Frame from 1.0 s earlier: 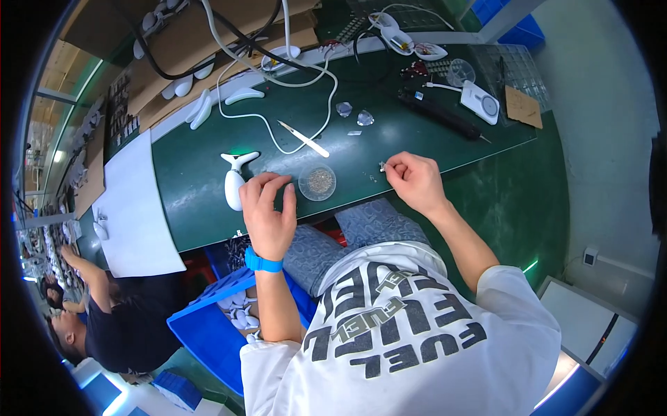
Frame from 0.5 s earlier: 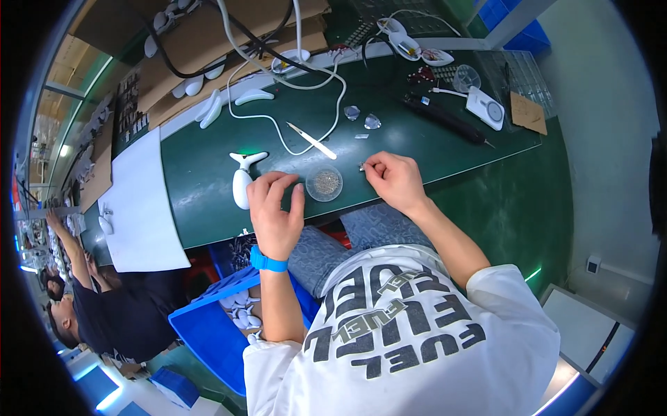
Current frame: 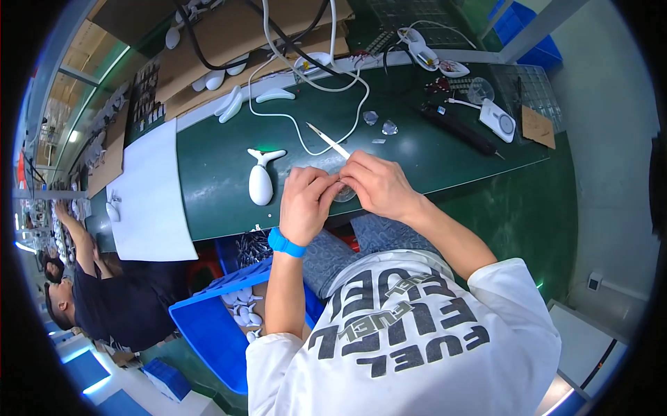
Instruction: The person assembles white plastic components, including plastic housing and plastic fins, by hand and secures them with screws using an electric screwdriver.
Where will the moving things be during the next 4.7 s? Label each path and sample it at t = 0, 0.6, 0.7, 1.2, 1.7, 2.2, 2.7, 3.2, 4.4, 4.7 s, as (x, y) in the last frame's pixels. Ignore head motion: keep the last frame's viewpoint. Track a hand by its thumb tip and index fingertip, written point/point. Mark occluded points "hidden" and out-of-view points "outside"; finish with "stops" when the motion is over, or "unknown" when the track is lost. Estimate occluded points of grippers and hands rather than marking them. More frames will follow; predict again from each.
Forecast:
small metal screw: (340, 178) (337, 176) (338, 178) (333, 179) (338, 183) (440, 140) (392, 182) (372, 166) (344, 185) (338, 180)
left hand: (337, 187)/(336, 177) (333, 187)/(333, 181) (333, 187)/(332, 181) (327, 186)/(327, 180) (339, 192)/(336, 184) (342, 192)/(336, 181) (328, 191)/(326, 182) (325, 190)/(322, 180) (338, 189)/(337, 185) (329, 188)/(329, 184)
right hand: (346, 182)/(347, 178) (346, 188)/(344, 178) (345, 190)/(342, 180) (344, 185)/(343, 181) (346, 187)/(347, 182) (443, 145)/(445, 144) (397, 184)/(401, 185) (374, 169)/(377, 168) (349, 189)/(345, 183) (353, 186)/(347, 176)

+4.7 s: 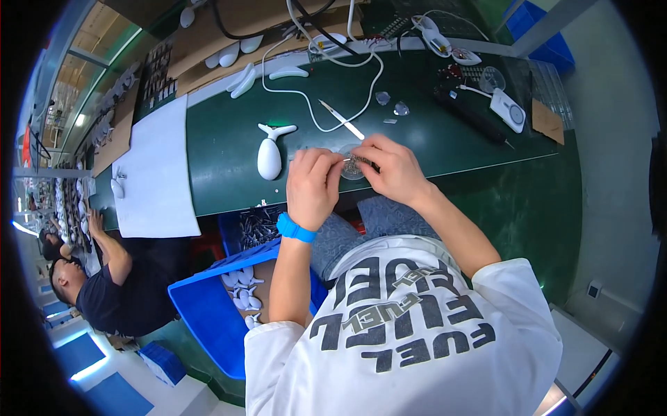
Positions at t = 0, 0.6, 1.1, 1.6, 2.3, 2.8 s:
small metal screw: (347, 159) (347, 173) (346, 178) (347, 180) (357, 165) (418, 203)
left hand: (338, 167)/(339, 163) (343, 181)/(344, 176) (341, 186)/(341, 182) (343, 188)/(342, 184) (324, 188)/(322, 176) (359, 192)/(360, 195)
right hand: (361, 167)/(356, 156) (360, 186)/(355, 173) (357, 190)/(352, 178) (358, 192)/(353, 180) (363, 173)/(364, 169) (417, 207)/(419, 207)

